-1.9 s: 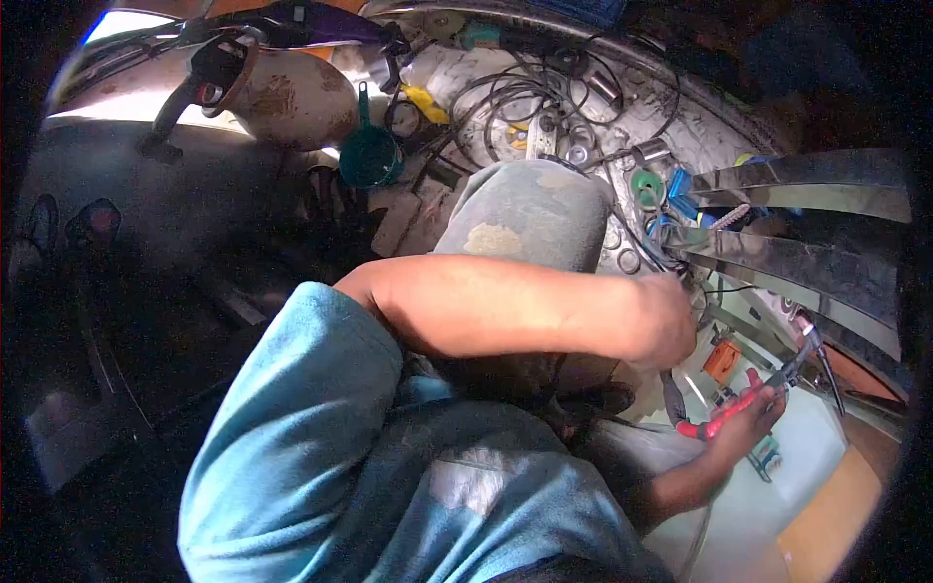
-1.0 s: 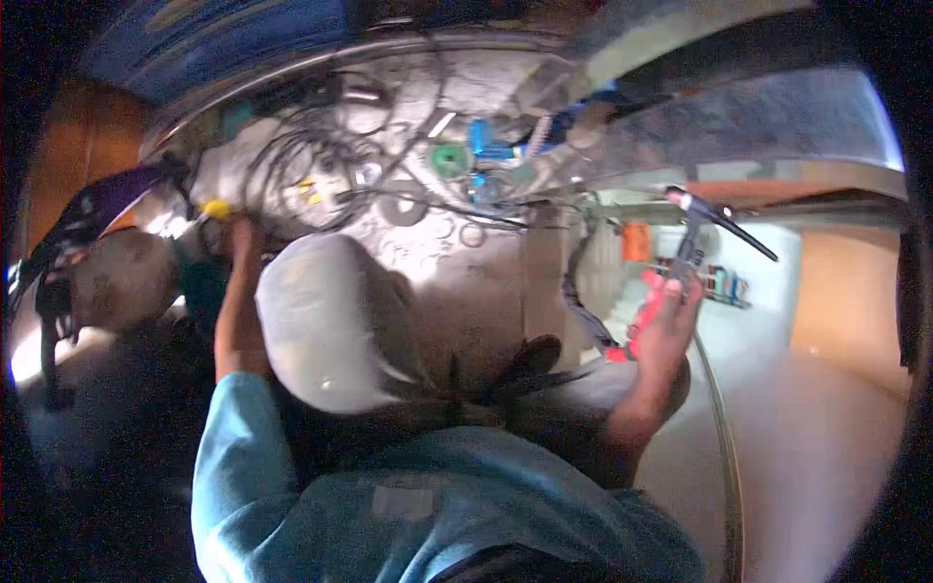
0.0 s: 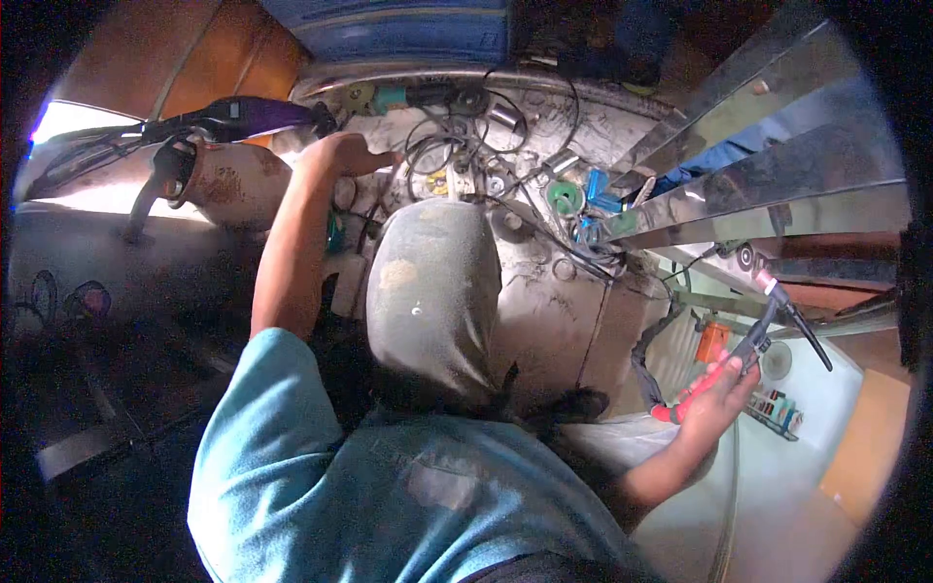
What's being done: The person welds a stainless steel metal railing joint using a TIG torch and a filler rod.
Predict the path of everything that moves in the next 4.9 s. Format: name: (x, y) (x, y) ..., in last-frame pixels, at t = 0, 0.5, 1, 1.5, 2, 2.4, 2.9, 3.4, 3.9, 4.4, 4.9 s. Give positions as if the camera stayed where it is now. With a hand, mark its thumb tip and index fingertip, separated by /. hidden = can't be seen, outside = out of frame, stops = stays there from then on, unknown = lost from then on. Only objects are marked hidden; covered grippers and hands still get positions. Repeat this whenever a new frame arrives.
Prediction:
TIG torch with red and black handle: (746, 348) (747, 348) (733, 349) (731, 336) (731, 340) (731, 334) (729, 322) (723, 315) (720, 310) stops
yellow steel square ruler: (385, 110) (445, 27) (601, 184) stops
thin metal filler rod: hidden hidden hidden hidden hidden (365, 183) (492, 237) (553, 268) stops
left hand: (399, 164)/(359, 159) (468, 105)/(449, 30) (399, 165)/(392, 155) (405, 249)/(401, 251) (376, 210)/(388, 221) (478, 166)/(485, 141) (586, 327)/(579, 327) (557, 332)/(562, 326) (564, 335)/(566, 329) stops
right hand: (738, 359)/(746, 348) (738, 364)/(745, 350) (726, 356)/(732, 353) (721, 350)/(729, 344) (722, 351)/(732, 343) (723, 342)/(730, 335) (721, 330)/(730, 326) (715, 322)/(723, 320) (712, 316)/(720, 317) (709, 316)/(719, 316) (706, 313)/(713, 313)

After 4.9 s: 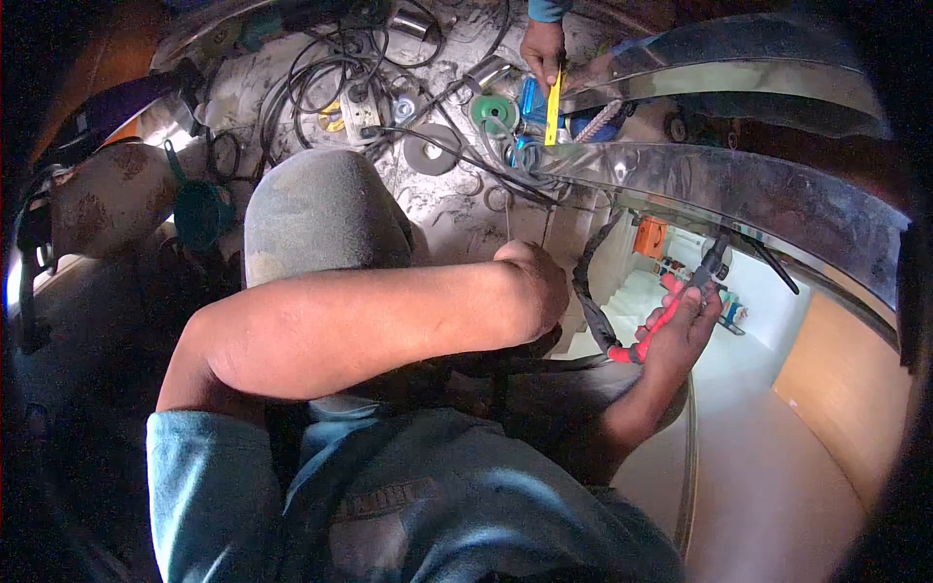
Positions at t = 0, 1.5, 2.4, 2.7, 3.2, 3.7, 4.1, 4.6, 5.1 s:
TIG torch with red and black handle: (701, 277) (676, 268) (673, 263) (672, 261) (671, 257) (671, 256) (684, 267) (736, 371) (739, 349)
thin metal filler rod: (509, 224) (536, 92) (548, 93) (545, 92) (540, 106) (533, 124) (526, 143) (592, 224) (695, 416)
left hand: (528, 319)/(521, 311) (525, 94)/(526, 93) (528, 93)/(531, 92) (529, 93)/(532, 89) (538, 93)/(539, 87) (482, 134)/(482, 133) (501, 145)/(510, 143) (412, 113)/(452, 60) (661, 439)/(664, 415)
right hand: (695, 288)/(698, 279) (676, 266)/(676, 270) (670, 262)/(672, 266) (671, 260)/(672, 264) (668, 258)/(669, 261) (670, 256)/(671, 260) (682, 270)/(684, 270) (726, 377)/(731, 358) (735, 355)/(739, 342)

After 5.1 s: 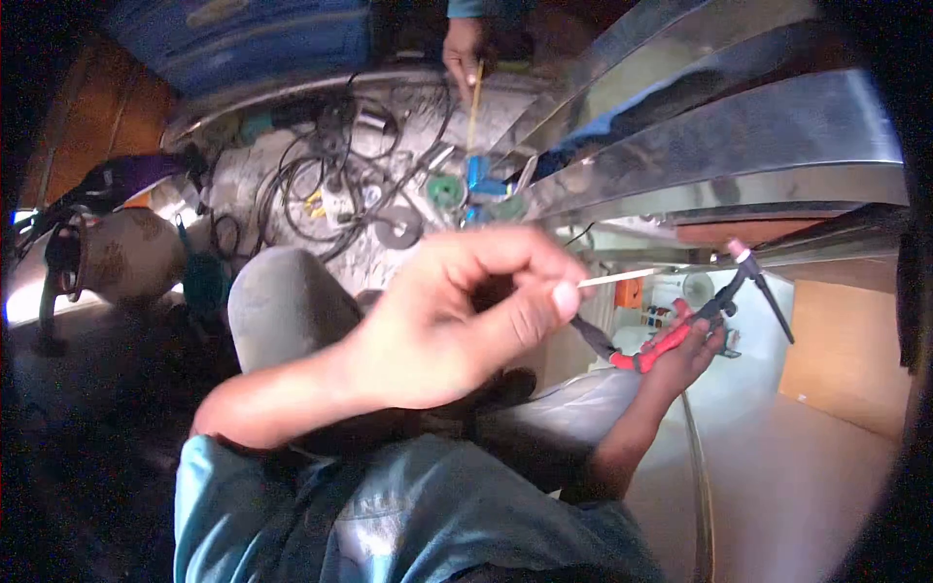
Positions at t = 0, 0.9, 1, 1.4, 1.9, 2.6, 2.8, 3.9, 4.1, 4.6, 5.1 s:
TIG torch with red and black handle: (709, 313) (670, 284) (669, 281) (649, 285) hidden hidden hidden hidden hidden (659, 267) (666, 262)
thin metal filler rod: (601, 280) (561, 255) (559, 242) (549, 198) (554, 184) (555, 179) (554, 176) outside outside outside outside
left hand: (567, 307)/(574, 301) (529, 261)/(533, 260) (522, 244)/(531, 244) (526, 198)/(531, 202) (528, 183)/(533, 184) (529, 178)/(536, 178) (528, 178)/(535, 174) (675, 26)/outside (676, 28)/outside (669, 27)/outside (668, 22)/outside
right hand: (704, 318)/(708, 310) (662, 288)/(669, 284) (661, 285)/(668, 280) (651, 273)/(654, 271) (639, 273)/(635, 276) (646, 272)/(638, 273) (647, 270)/(642, 271) (645, 268)/(648, 268) (647, 265)/(655, 261) (654, 257)/(666, 255) (661, 263)/(669, 260)

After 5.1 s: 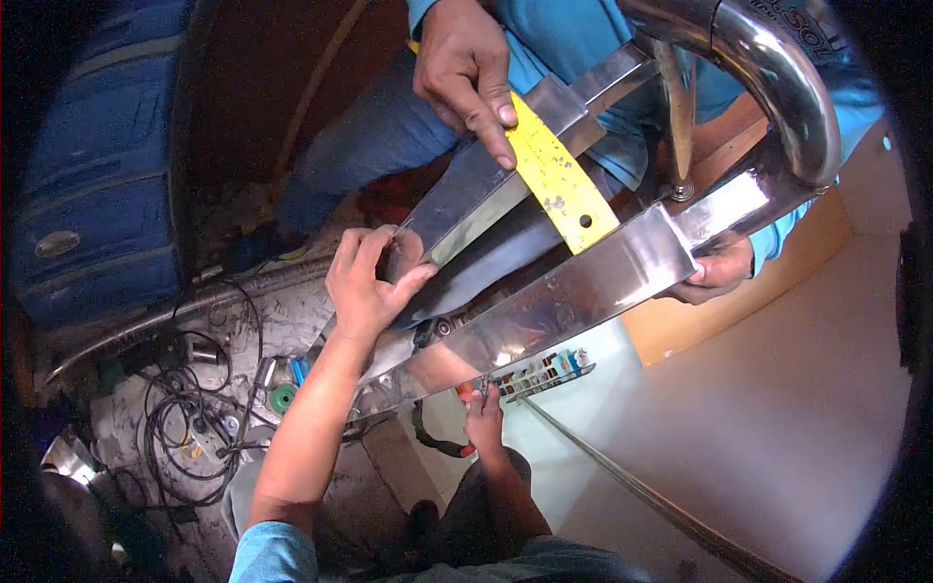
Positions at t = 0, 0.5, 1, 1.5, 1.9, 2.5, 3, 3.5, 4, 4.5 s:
thin metal filler rod: (401, 226) (391, 211) (380, 194) hidden hidden hidden (397, 208) (398, 215) hidden hidden
left hand: (432, 272)/(391, 234) (456, 304)/(457, 268) (400, 227)/(372, 195) (447, 260)/(401, 208) (448, 260)/(402, 206) (445, 260)/(402, 208) (436, 262)/(391, 206) (432, 263)/(390, 216) stops

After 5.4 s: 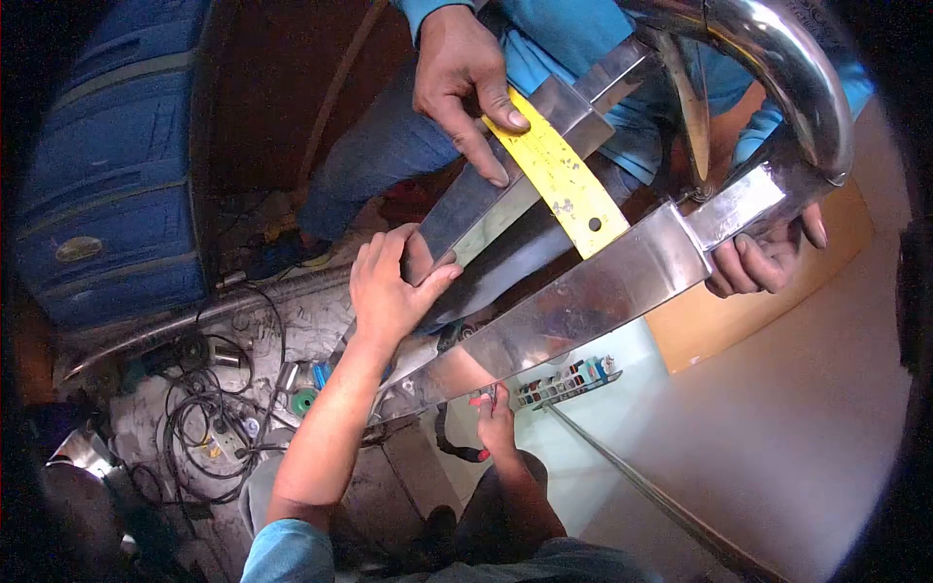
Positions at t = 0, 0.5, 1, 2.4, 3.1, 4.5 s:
TIG torch with red and black handle: (491, 395) hidden hidden (667, 433) (659, 432) (846, 336)
right hand: (487, 396)/(496, 385) (481, 409)/(491, 401) (479, 411)/(490, 402) (659, 447)/(669, 423) (654, 446)/(671, 419) (841, 365)/(854, 325)

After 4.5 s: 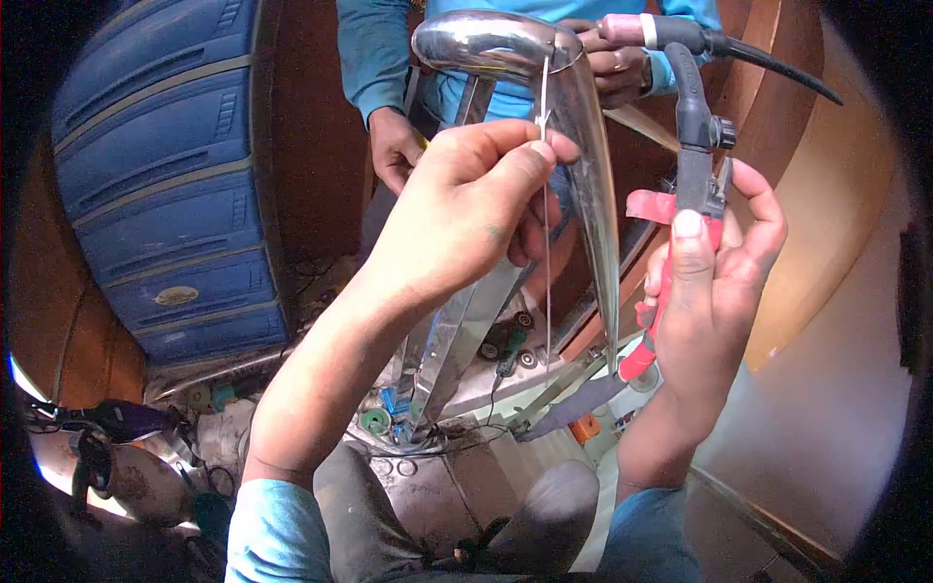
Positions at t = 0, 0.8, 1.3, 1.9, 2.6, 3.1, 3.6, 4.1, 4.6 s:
TIG torch with red and black handle: (695, 182) (669, 161) (688, 172) (623, 375) (612, 380) (609, 379) (610, 378) (610, 381) (599, 385)
thin metal filler rod: (547, 197) (585, 198) (573, 202) (522, 451) (513, 449) (513, 449) (512, 449) (506, 459) (501, 463)
left hand: (551, 145)/(573, 160) (577, 117)/(608, 137) (569, 136)/(598, 161) (498, 464)/(511, 461) (494, 462)/(502, 456) (494, 461)/(498, 457) (493, 462)/(499, 456) (483, 469)/(486, 463) (476, 469)/(482, 464)
right hand: (689, 210)/(724, 170) (664, 188)/(705, 142) (674, 202)/(720, 162) (617, 380)/(616, 375) (604, 390)/(602, 383) (601, 389)/(602, 382) (601, 389)/(601, 383) (602, 389)/(602, 383) (592, 395)/(594, 389)

